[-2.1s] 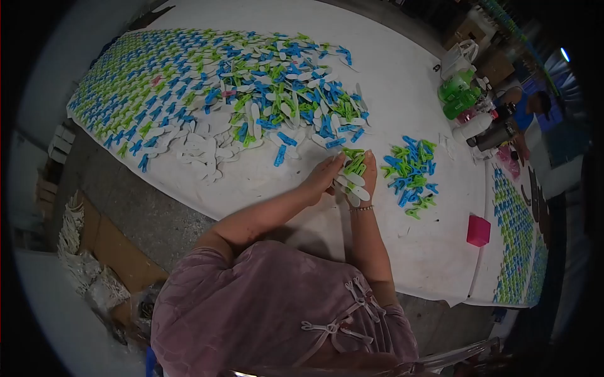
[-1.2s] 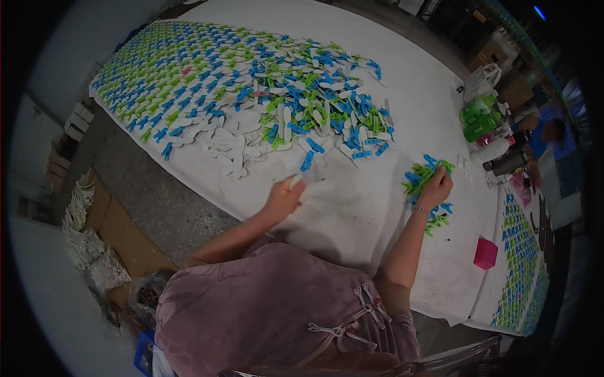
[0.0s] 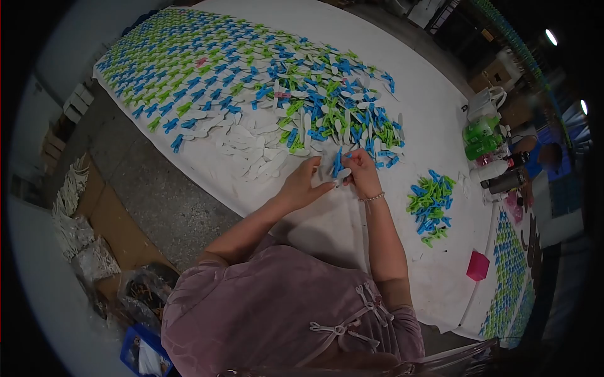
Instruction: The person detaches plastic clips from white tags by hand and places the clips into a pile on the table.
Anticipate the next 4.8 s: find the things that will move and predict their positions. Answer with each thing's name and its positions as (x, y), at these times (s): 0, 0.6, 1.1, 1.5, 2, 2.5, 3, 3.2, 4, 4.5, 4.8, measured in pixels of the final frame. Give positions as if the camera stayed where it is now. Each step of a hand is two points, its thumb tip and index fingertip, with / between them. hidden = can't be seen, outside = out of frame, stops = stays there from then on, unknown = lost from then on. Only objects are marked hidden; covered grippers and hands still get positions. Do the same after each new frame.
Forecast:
blue plastic clip: (337, 165) (339, 191) (422, 178) (422, 170) (422, 170) (422, 170) hidden hidden hidden hidden hidden
blue plastic clip: hidden hidden (376, 165) (372, 148) (360, 187) (353, 182) hidden hidden hidden hidden hidden
bunch of white tags: hidden hidden hidden hidden (356, 162) (344, 178) (340, 171) (340, 171) (365, 167) (361, 179) (350, 172)
bunch of green clips: hidden hidden hidden hidden hidden hidden (393, 140) (384, 135) (374, 190) (379, 188) (389, 189)
left hand: (326, 180)/(316, 161) (341, 160)/(339, 175) (279, 130)/(285, 139) (292, 152)/(285, 137) (364, 167)/(366, 169) (358, 182)/(350, 183) (350, 171)/(349, 182) (348, 172)/(348, 182) (376, 167)/(372, 173) (371, 180)/(366, 183) (364, 175)/(359, 175)
right hand: (340, 162)/(344, 163) (345, 190)/(346, 186) (419, 182)/(426, 178) (367, 149)/(377, 144) (371, 189)/(366, 184) (363, 183)/(361, 179) (406, 155)/(419, 142) (383, 141)/(391, 127) (381, 176)/(376, 174) (384, 176)/(383, 178) (390, 182)/(394, 184)

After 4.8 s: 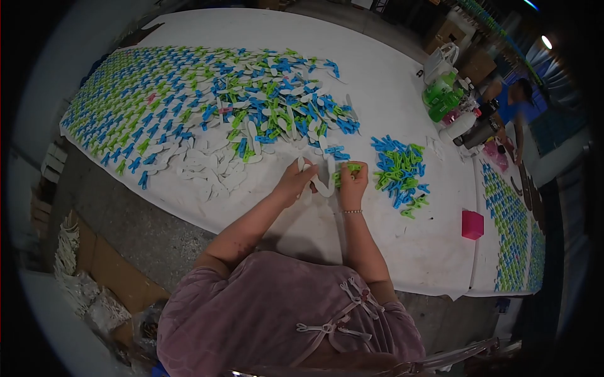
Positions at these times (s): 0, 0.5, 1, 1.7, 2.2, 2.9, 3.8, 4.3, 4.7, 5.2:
bunch of white tags: (302, 165) (291, 166) (291, 165) (308, 175) (310, 184) hidden hidden hidden hidden hidden
bunch of green clips: (347, 172) (399, 152) hidden hidden hidden hidden hidden hidden hidden hidden
blue plastic clip: (337, 153) (337, 153) (334, 157) (339, 169) (400, 141) hidden hidden hidden hidden hidden
blue plastic clip: hidden hidden hidden hidden (348, 127) (348, 126) (340, 165) (355, 169) hidden hidden
blue plastic clip: hidden hidden hidden hidden hidden hidden (307, 180) (295, 171) (316, 189) hidden
bunch of white tags: hidden hidden hidden hidden hidden hidden (308, 147) (280, 140) (295, 147) hidden
left hand: (316, 164)/(312, 166) (302, 165)/(302, 167) (303, 167)/(305, 164) (324, 180)/(317, 175) (317, 191)/(314, 186) (241, 170)/(234, 152) (301, 150)/(300, 162) (292, 146)/(299, 151) (304, 157)/(304, 157) (211, 148)/(201, 143)
right hand: (347, 164)/(351, 166) (391, 146)/(401, 146) (338, 165)/(337, 152) (338, 168)/(339, 169) (394, 142)/(398, 143) (357, 128)/(353, 120) (348, 169)/(340, 164) (363, 174)/(358, 169) (314, 189)/(314, 177) (323, 149)/(333, 124)

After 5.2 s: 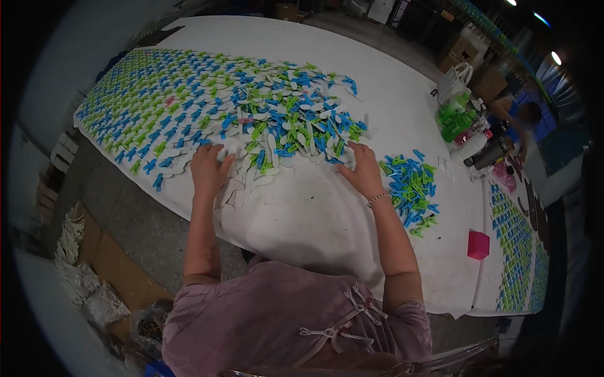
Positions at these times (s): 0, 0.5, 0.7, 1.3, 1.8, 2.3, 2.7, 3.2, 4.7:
bunch of green and blue clips: hidden (325, 139) (329, 144) (357, 175) (350, 185) (347, 192) (339, 189) (364, 186) hidden
bunch of white tags: hidden hidden hidden (345, 179) (338, 181) (331, 184) (319, 177) (304, 161) (336, 184)
left hand: (230, 157)/(220, 152) (243, 170)/(234, 155) (281, 182)/(276, 165) (340, 165)/(352, 178) (343, 181)/(340, 179) (336, 184)/(333, 183) (324, 174)/(322, 176) (297, 159)/(299, 163) (336, 187)/(331, 182)
right hand: (340, 167)/(352, 143) (325, 154)/(324, 127) (328, 155)/(331, 134) (358, 186)/(363, 174) (358, 178)/(354, 173) (364, 176)/(354, 182) (356, 181)/(349, 179) (371, 179)/(372, 180) (348, 172)/(350, 182)

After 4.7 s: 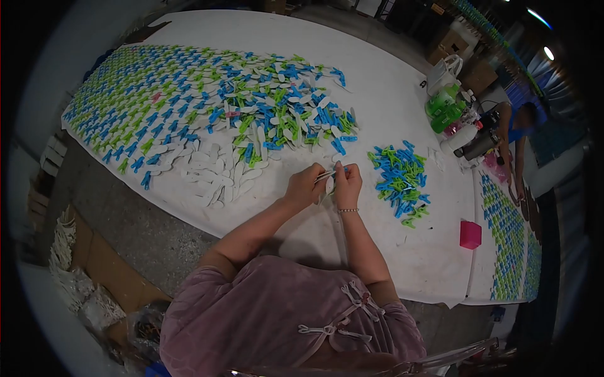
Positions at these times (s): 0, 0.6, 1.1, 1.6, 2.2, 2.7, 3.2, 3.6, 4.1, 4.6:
bunch of green and blue clips: hidden hidden hidden (285, 158) (318, 173) (328, 169) (323, 165) (322, 174) (320, 175) (349, 167)
bunch of white tags: hidden hidden hidden hidden hidden hidden hidden hidden (323, 151) (285, 157)
left hand: (326, 179)/(320, 174) (332, 189)/(328, 182) (206, 145)/(193, 135) (276, 169)/(267, 141) (301, 172)/(296, 159) (323, 156)/(316, 152) (286, 136)/(291, 136) (302, 140)/(289, 125) (321, 156)/(313, 165) (279, 133)/(286, 143)
right hand: (338, 163)/(340, 174) (342, 157)/(349, 171) (391, 161)/(398, 157) (319, 167)/(324, 157) (323, 184)/(333, 173) (323, 179)/(336, 167) (320, 172)/(330, 163) (318, 182)/(325, 168) (317, 183)/(321, 170) (345, 172)/(354, 162)

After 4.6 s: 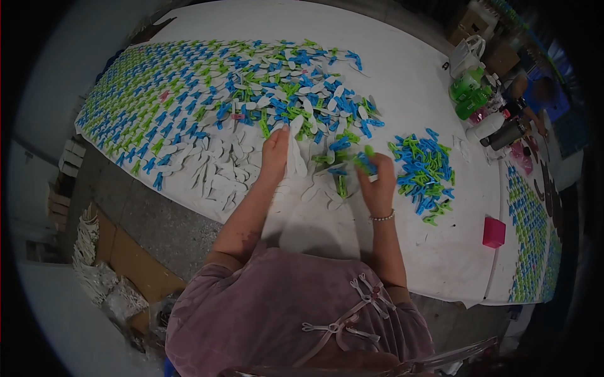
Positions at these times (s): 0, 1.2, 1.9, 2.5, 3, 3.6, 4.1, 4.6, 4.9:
bunch of green and blue clips: hidden (342, 143) (342, 143) (341, 140) (344, 173) (345, 169) (393, 162) hidden hidden
bunch of white tags: hidden hidden (322, 190) (328, 187) (335, 187) (327, 151) (304, 153) (294, 140) (304, 153)
left hand: (287, 128)/(296, 137) (306, 159)/(304, 156) (329, 197)/(325, 192) (329, 195)/(322, 184) (342, 157)/(334, 157) (341, 156)/(340, 156) (322, 150)/(322, 152) (313, 140)/(313, 142) (322, 158)/(321, 158)
right hand: (360, 168)/(370, 158) (334, 186)/(341, 192) (412, 151)/(428, 154) (338, 131)/(346, 133) (351, 154)/(351, 159) (359, 151)/(351, 155) (408, 146)/(400, 147) (348, 152)/(354, 147) (344, 158)/(343, 162)

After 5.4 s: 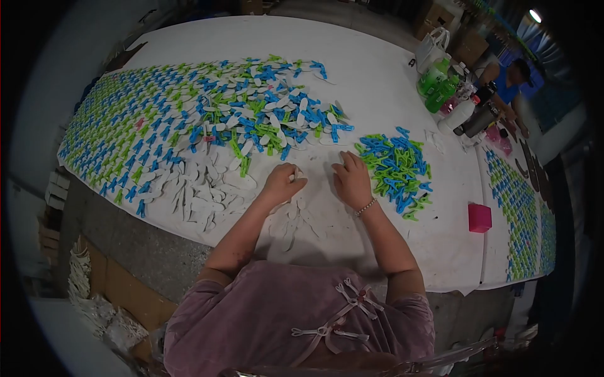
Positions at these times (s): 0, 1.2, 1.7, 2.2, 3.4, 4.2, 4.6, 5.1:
bunch of green and blue clips: hidden (337, 161) (333, 162) (340, 166) (354, 171) hidden hidden hidden
bunch of white tags: hidden hidden (333, 172) (326, 166) (316, 145) (268, 169) (273, 181) (310, 163)
small cluster of blue and green clips: hidden (337, 188) (330, 199) (330, 199) (330, 199) (330, 199) (324, 192) (341, 182)
left hand: (303, 181)/(297, 176) (318, 192)/(312, 171) (326, 164)/(325, 169) (334, 168)/(332, 164) (313, 145)/(318, 142) (254, 158)/(264, 153) (266, 164)/(273, 163) (317, 157)/(315, 160)
right hand: (337, 173)/(337, 167) (343, 155)/(342, 148) (348, 161)/(343, 156) (343, 165)/(344, 153) (369, 156)/(362, 153) (337, 205)/(341, 180) (328, 188)/(330, 182) (350, 176)/(347, 182)

